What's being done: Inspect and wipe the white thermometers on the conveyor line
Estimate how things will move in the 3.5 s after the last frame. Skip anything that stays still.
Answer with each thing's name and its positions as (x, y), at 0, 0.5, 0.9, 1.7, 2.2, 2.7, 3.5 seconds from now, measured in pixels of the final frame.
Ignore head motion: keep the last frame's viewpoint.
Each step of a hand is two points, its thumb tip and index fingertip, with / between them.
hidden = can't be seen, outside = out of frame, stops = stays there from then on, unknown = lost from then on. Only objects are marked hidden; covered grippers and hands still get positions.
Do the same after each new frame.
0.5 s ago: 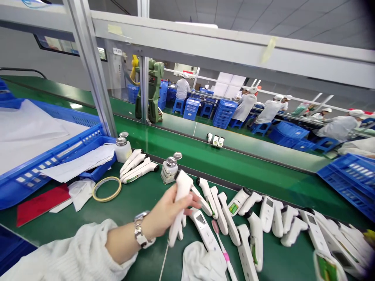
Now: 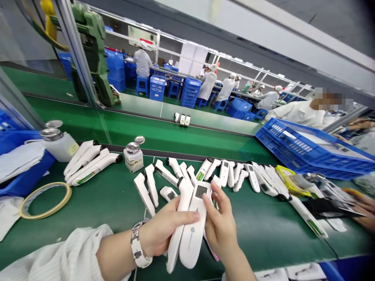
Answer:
left hand: (202, 210)/(200, 199) (183, 192)/(204, 205) (172, 182)/(208, 198) (174, 184)/(209, 201) (175, 186)/(208, 202) (177, 188)/(210, 202) (180, 189)/(201, 197)
right hand: (207, 210)/(206, 195) (190, 243)/(197, 207) (191, 254)/(201, 212) (189, 266)/(200, 218) (188, 256)/(196, 214) (212, 233)/(196, 218) (189, 253)/(200, 217)

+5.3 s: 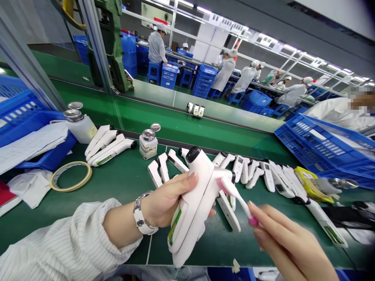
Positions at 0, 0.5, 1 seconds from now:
white infrared thermometer: (188, 197) (190, 197) (184, 189)
white infrared thermometer: (200, 214) (201, 209) (195, 198)
white and pink toothbrush: (245, 208) (223, 235) (205, 258)
left hand: (198, 172)/(214, 182) (198, 171)/(213, 182) (187, 160)/(210, 177)

